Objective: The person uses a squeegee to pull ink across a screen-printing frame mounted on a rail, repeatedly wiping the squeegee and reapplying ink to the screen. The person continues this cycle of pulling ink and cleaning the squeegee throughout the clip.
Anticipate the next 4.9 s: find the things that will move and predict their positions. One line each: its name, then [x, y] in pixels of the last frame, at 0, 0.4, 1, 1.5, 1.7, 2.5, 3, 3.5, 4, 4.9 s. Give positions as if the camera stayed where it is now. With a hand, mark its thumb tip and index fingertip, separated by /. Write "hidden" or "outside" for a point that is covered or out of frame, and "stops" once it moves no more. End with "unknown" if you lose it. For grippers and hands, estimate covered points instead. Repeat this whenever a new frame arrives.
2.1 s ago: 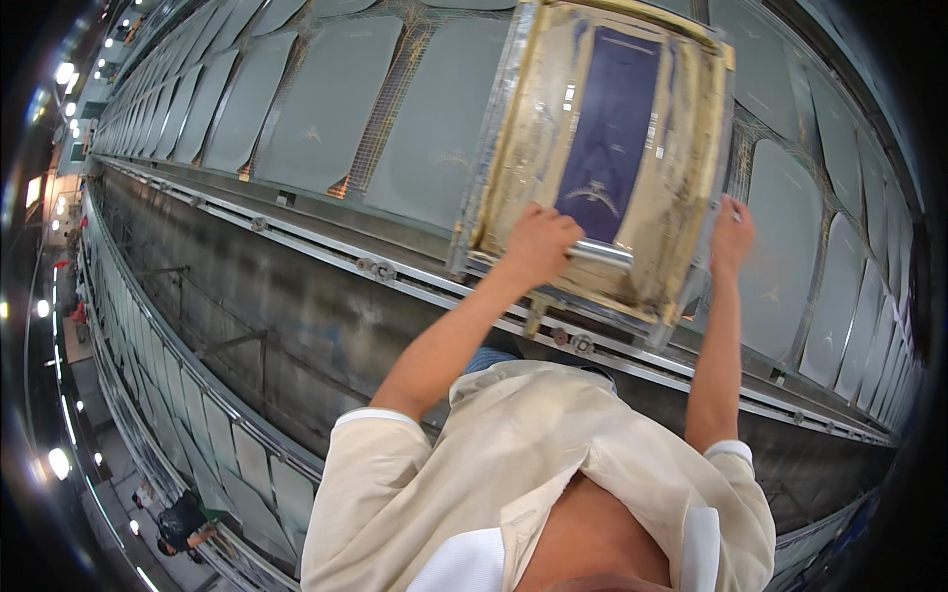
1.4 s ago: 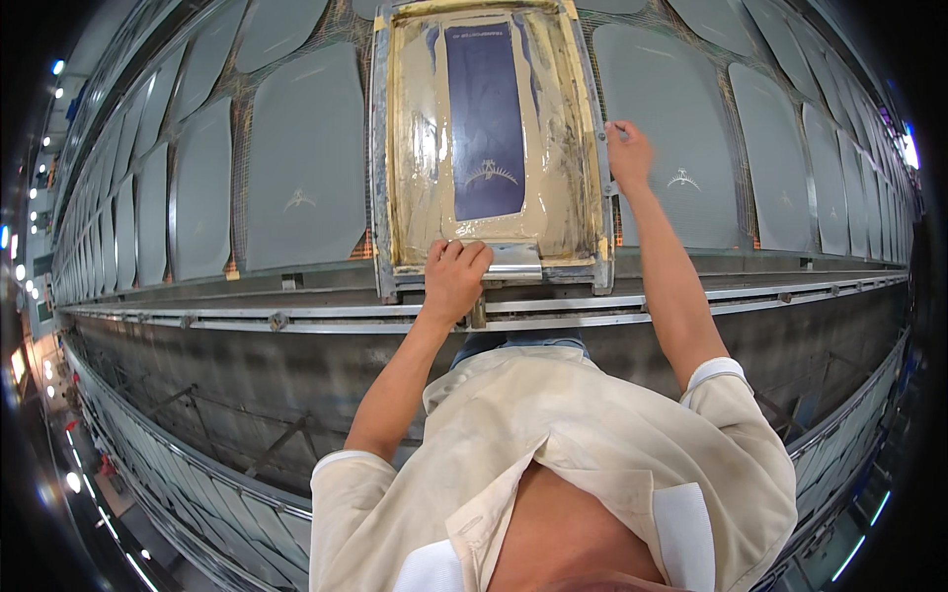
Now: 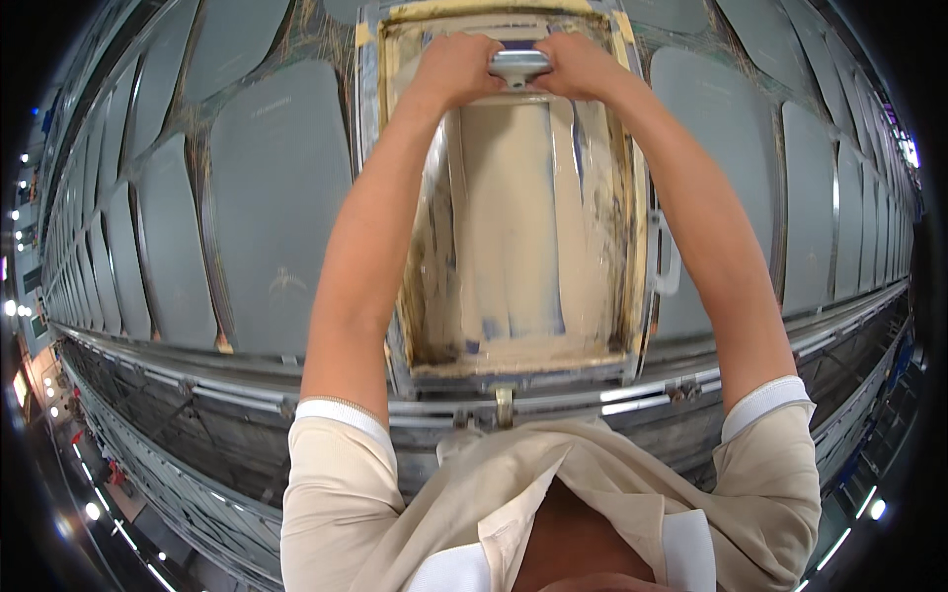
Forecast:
screen-printing frame: [514, 189] [514, 189] [514, 189] [514, 189] [514, 189] [517, 178] [377, 181] [303, 208] [315, 207] [297, 214]
metal-handled squeegee: [517, 65] [534, 314] [523, 68] [510, 8] [515, 62] [538, 328] [382, 329] [314, 363] [286, 184] [285, 101]
left hand: [500, 90]/[497, 70] [505, 313]/[514, 305] [499, 87]/[493, 69] [493, 30]/[490, 9] [501, 84]/[498, 62] [505, 336]/[514, 325] [364, 337]/[365, 325] [303, 369]/[302, 361] [268, 201]/[271, 179] [276, 124]/[275, 104]
right hand: [538, 87]/[542, 72] [558, 315]/[559, 305] [543, 88]/[548, 74] [528, 30]/[526, 18] [537, 85]/[535, 68] [666, 186]/[674, 183] [535, 172]/[548, 172] [412, 191]/[433, 188] [402, 194]/[425, 184] [295, 117]/[299, 101]

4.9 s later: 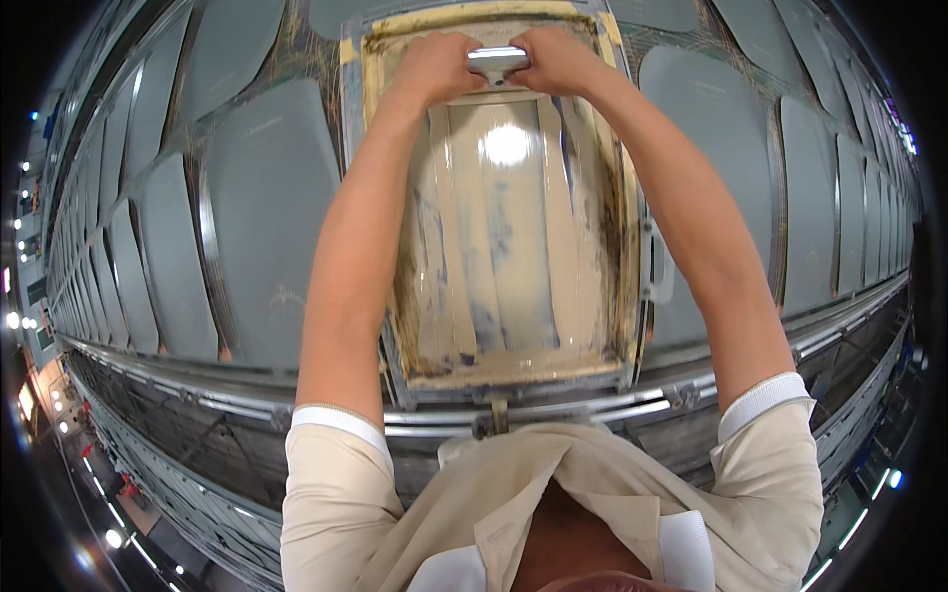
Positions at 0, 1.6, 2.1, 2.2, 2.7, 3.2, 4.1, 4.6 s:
screen-printing frame: [504, 200] [504, 200] [504, 200] [504, 200] [509, 177] [312, 210] stops
metal-handled squeegee: [498, 62] [491, 58] [525, 324] [524, 323] [524, 343] [326, 369] [274, 127] [280, 71]
left hand: [481, 86]/[474, 63] [476, 76]/[473, 54] [503, 329]/[508, 312] [503, 334]/[507, 316] [491, 350]/[500, 339] [312, 376]/[312, 366] [260, 142]/[262, 128] [271, 93]/[271, 76]
right hand: [516, 84]/[516, 67] [511, 73]/[508, 56] [537, 340]/[540, 314] [576, 274]/[589, 240] [678, 192]/[677, 197] [421, 199]/[439, 195] [315, 148]/[333, 103] [290, 83]/[298, 63]

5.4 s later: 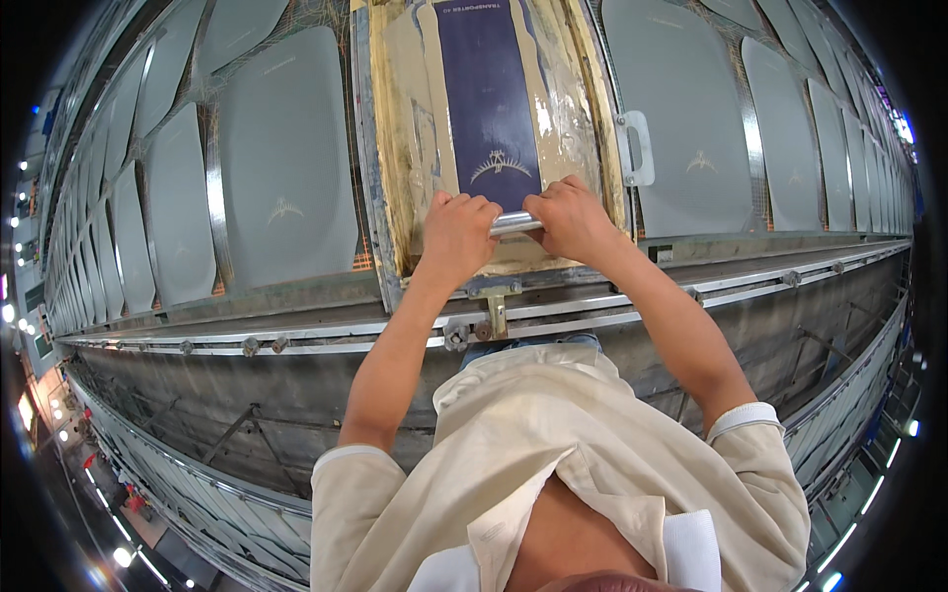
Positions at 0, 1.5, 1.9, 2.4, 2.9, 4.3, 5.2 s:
screen-printing frame: [493, 115] [493, 115] [490, 127] [397, 119] [315, 147] [321, 156] [321, 156]
metal-handled squeegee: [512, 225] [514, 228] [518, 235] [398, 240] [311, 301] [298, 70] [293, 70]
left hand: [494, 231]/[497, 220] [494, 232]/[498, 219] [490, 251]/[494, 233] [375, 252]/[380, 237] [298, 310]/[300, 295] [285, 89]/[285, 78] [281, 87]/[278, 79]
right hand: [533, 228]/[538, 218] [528, 240]/[533, 216] [621, 107]/[628, 110] [536, 83]/[546, 88] [413, 115]/[427, 117] [314, 83]/[322, 67] [306, 78]/[315, 64]

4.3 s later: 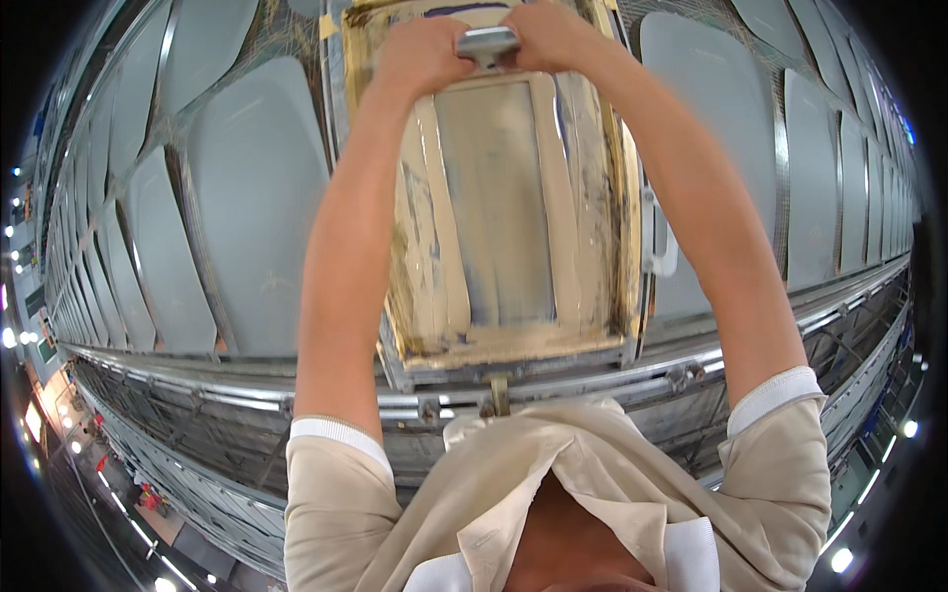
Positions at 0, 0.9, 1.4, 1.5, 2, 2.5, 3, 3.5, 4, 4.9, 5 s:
screen-printing frame: [499, 178] [499, 178] [499, 178] [499, 178] [499, 178] [496, 158] [370, 164] [293, 193] [314, 197] [297, 206] [297, 206]
metal-handled squeegee: [486, 44] [485, 44] outside outside [527, 286] [527, 316] [379, 321] [314, 365] [273, 212] [262, 82] [266, 119]
left hand: [470, 67]/[464, 50] [463, 63]/[455, 49] outside [457, 10]/[452, 0] [503, 292]/[506, 281] [498, 328]/[505, 312] [363, 331]/[362, 321] [304, 371]/[302, 364] [257, 224]/[256, 210] [253, 106]/[252, 84] [258, 143]/[253, 127]
right hand: [511, 69]/[515, 49] [507, 62]/[517, 46] outside [496, 11]/outside [542, 295]/[549, 272] [650, 154]/[653, 153] [526, 131]/[539, 134] [399, 174]/[416, 175] [414, 198]/[432, 202] [275, 98]/[282, 76] [282, 134]/[285, 116]

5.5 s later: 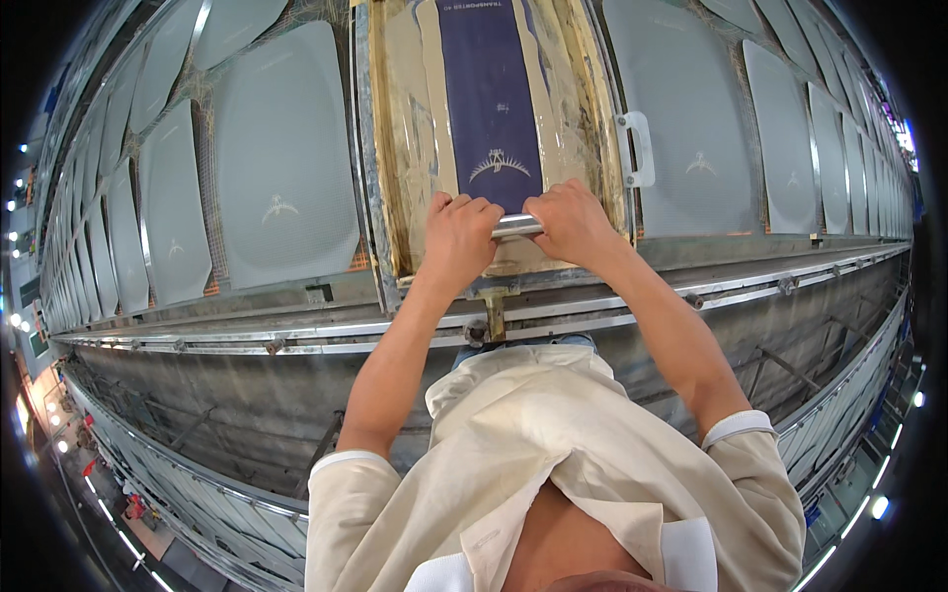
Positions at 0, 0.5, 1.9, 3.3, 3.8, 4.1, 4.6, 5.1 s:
screen-printing frame: [493, 115] [493, 115] [493, 124] [325, 152] [316, 151] stops
metal-handled squeegee: [515, 228] outside [518, 231] [289, 196] [288, 24] [291, 25] [303, 239] [292, 148]
left hand: [490, 234]/[496, 222] outside [485, 239]/[492, 228] [271, 211]/[275, 193] [276, 43]/[277, 28] [282, 43]/[282, 30] [287, 246]/[287, 234] [281, 161]/[275, 152]
right hand: [533, 228]/[539, 220] outside [623, 107]/[632, 110] [416, 128]/[430, 129] [287, 31]/[297, 13] [302, 34]/[309, 23] [324, 241]/[318, 231] [309, 153]/[310, 142]

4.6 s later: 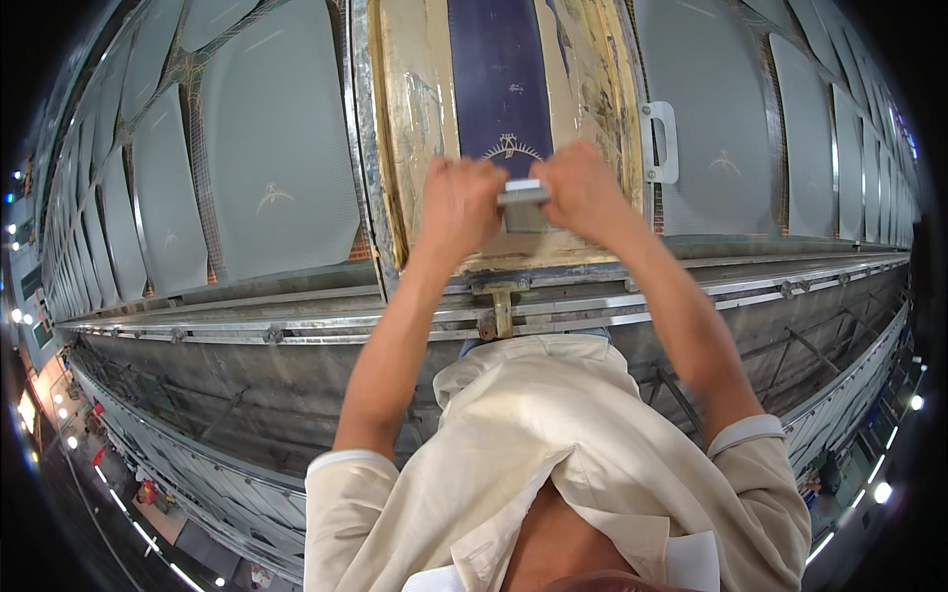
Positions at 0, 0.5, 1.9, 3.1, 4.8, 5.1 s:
screen-printing frame: [505, 101] [505, 101] [505, 101] [319, 121] [191, 198] [191, 198]
metal-handled squeegee: [520, 194] [515, 81] [529, 212] [305, 287] [298, 274] [319, 225]
left hand: [491, 200]/[499, 185] [495, 92]/[489, 79] [503, 218]/[510, 200] [290, 294]/[291, 283] [284, 278]/[292, 262] [306, 217]/[318, 218]
right hand: [548, 199]/[544, 187] [539, 93]/[542, 81] [556, 181]/[565, 147] [412, 89]/[430, 92] unknown

